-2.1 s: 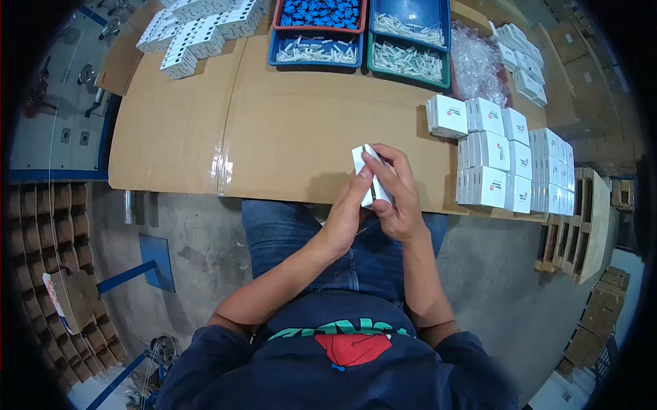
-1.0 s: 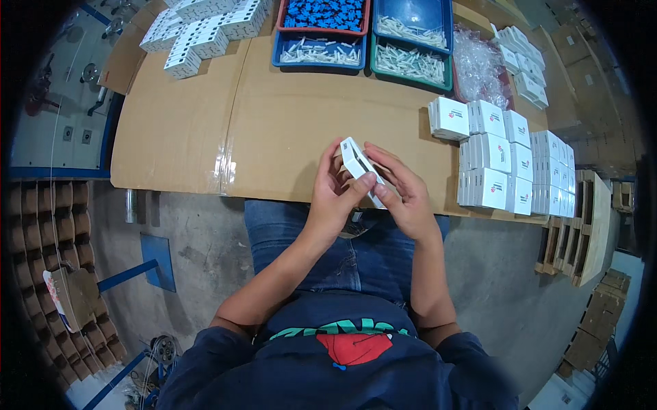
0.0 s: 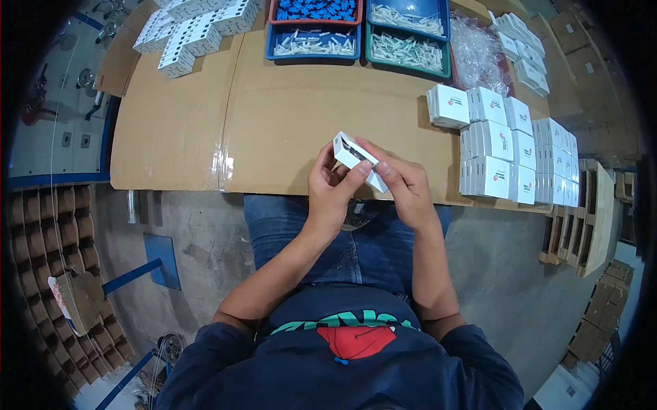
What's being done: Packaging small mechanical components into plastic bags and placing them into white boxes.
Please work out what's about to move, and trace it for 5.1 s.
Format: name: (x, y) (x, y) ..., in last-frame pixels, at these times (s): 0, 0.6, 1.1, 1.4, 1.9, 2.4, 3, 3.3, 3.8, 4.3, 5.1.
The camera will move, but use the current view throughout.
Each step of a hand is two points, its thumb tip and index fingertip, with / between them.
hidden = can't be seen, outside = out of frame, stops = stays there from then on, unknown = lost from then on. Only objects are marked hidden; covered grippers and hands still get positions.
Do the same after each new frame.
white plastic box base: (356, 164) (354, 166) (364, 169) (364, 167) (353, 162) (371, 165) (371, 167) (372, 167) (383, 168) (370, 163) (364, 168)
white square box lid: (364, 158) (367, 160) (377, 163) (378, 162) (366, 157) (381, 160) (384, 167) (386, 167) (397, 167) (383, 160) (373, 163)
left hand: (366, 164)/(350, 139) (334, 142)/(371, 151) (350, 149)/(384, 152) (352, 151)/(384, 152) (349, 155)/(365, 144) (376, 172)/(353, 135) (356, 147)/(383, 152) (361, 150)/(388, 155) (377, 159)/(398, 155) (359, 156)/(377, 151) (369, 160)/(364, 147)
right hand: (378, 164)/(366, 144) (365, 190)/(365, 143) (369, 183)/(373, 138) (376, 182)/(372, 141) (394, 173)/(375, 137) (406, 158)/(396, 149) (370, 198)/(372, 140) (365, 194)/(369, 141) (390, 205)/(386, 144) (389, 193)/(383, 133) (382, 176)/(371, 146)

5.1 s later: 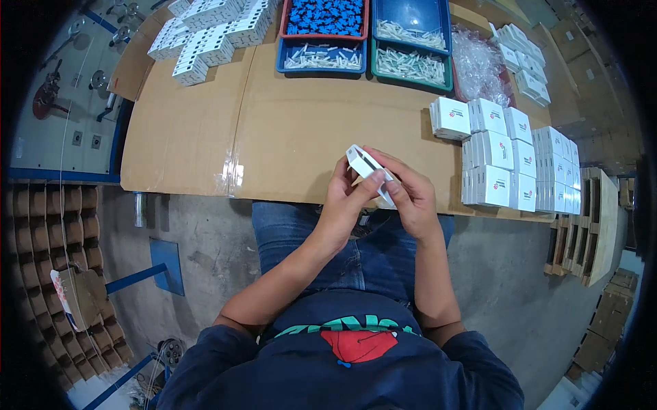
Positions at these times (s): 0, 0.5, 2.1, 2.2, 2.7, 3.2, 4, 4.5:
white square box lid: (376, 171) (376, 171) (383, 172) (385, 175) (388, 172) (394, 177) (391, 174) (374, 164)
left hand: (372, 168)/(368, 157) (380, 179)/(369, 162) (361, 167)/(390, 162) (363, 170)/(387, 165) (394, 209)/(360, 146) (377, 170)/(389, 163) (380, 175)/(380, 155) (378, 178)/(349, 131)
right hand: (384, 184)/(374, 155) (388, 180)/(376, 161) (397, 196)/(378, 155) (407, 191)/(382, 158) (391, 180)/(381, 150) (384, 207)/(380, 155) (398, 212)/(379, 154) (376, 198)/(375, 153)

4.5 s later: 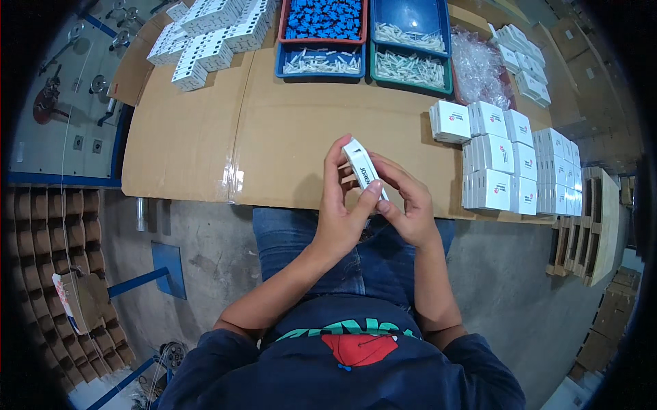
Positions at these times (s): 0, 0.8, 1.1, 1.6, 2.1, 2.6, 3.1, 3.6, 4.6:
white plastic box base: (363, 172) (347, 165) (362, 185) (363, 187) (364, 184) (363, 183) (363, 180) (360, 182) (361, 175)
white square box lid: (373, 171) (358, 162) (369, 174) (368, 174) (367, 175) (368, 173) (366, 169) (364, 170) (372, 173)
left hand: (377, 184)/(348, 137) (344, 162)/(342, 147) (344, 159)/(378, 168) (346, 159)/(376, 167) (334, 157)/(373, 169) (335, 160)/(374, 169) (335, 160)/(369, 165) (337, 160)/(372, 161) (376, 182)/(350, 141)
right hand: (375, 205)/(374, 160) (374, 197)/(374, 157) (371, 194)/(375, 155) (375, 183)/(371, 166) (391, 172)/(377, 164) (376, 183)/(369, 164) (380, 174)/(369, 160) (396, 165)/(387, 154) (380, 193)/(377, 165)

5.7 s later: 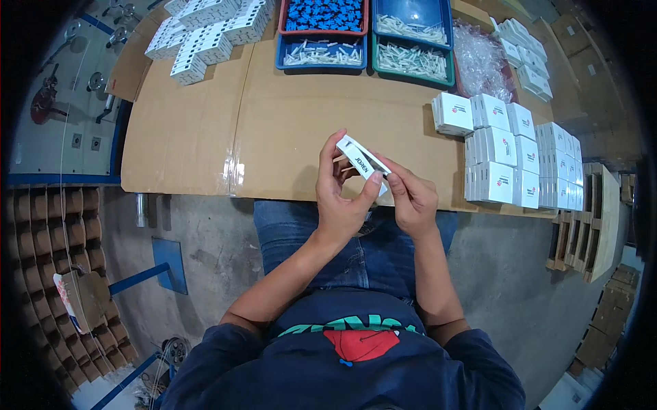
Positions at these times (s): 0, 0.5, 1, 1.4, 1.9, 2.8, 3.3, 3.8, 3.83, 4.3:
white plastic box base: (360, 165) (363, 161) (376, 171) (382, 180) (382, 179) (375, 182) (361, 166) (370, 170) (369, 169) (367, 159)
white square box lid: (370, 158) (374, 162) (367, 169) (369, 174) (368, 172) (386, 179) (376, 162) (385, 166) (385, 166) (380, 154)
left hand: (379, 174)/(343, 131) (379, 174)/(338, 129) (387, 186)/(364, 139) (389, 195)/(375, 149) (389, 196)/(375, 151) (384, 188)/(370, 150) (355, 151)/(370, 145) (360, 153)/(385, 160) (360, 154)/(384, 160) (360, 156)/(379, 154)
right hand: (388, 176)/(380, 154) (388, 182)/(384, 148) (386, 198)/(382, 144) (393, 206)/(384, 156) (388, 200)/(383, 158) (389, 199)/(386, 150) (376, 202)/(385, 140) (373, 190)/(378, 143) (374, 190)/(378, 143) (379, 175)/(377, 138)

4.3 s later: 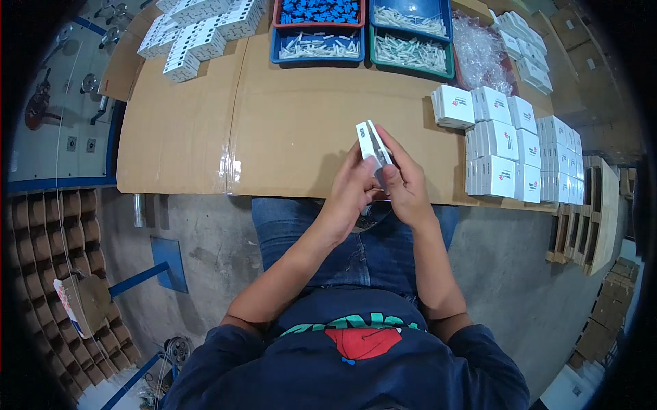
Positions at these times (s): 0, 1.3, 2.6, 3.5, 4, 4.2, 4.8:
white plastic box base: (368, 154) (365, 170) (342, 160) (331, 136) stops
white square box lid: (381, 149) (385, 169) (404, 147) (394, 140) stops
left hand: (360, 151)/(380, 148) (362, 154)/(388, 161) (353, 178)/(328, 136) (332, 154)/(309, 122) (330, 164)/(307, 132) (326, 167)/(306, 137) (323, 168)/(302, 137)
right hand: (380, 171)/(377, 132) (379, 201)/(376, 145) (390, 164)/(409, 145) (388, 161)/(397, 148) (390, 161)/(402, 144) (402, 159)/(411, 144) (506, 79)/(501, 75)

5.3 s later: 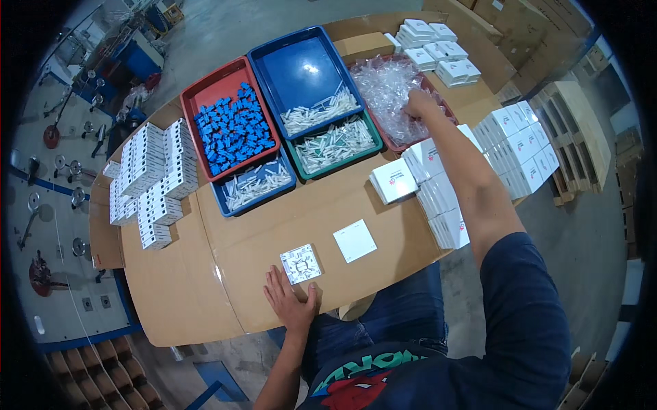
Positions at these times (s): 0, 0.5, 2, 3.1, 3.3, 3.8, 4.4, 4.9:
small clear plastic bag: hidden (415, 89) (342, 268) (341, 281) (335, 276) (333, 270) (337, 280) (334, 283)
left hand: (311, 286)/(281, 270) (309, 286)/(280, 270) (336, 260)/(334, 252) (331, 270)/(327, 264) (340, 282)/(324, 279) (330, 276)/(328, 274) (333, 285)/(330, 270) (340, 286)/(331, 271)
right hand: (407, 112)/(411, 105) (411, 98)/(415, 93) (359, 267)/(362, 268) (351, 277)/(346, 279) (344, 270)/(341, 270) stops

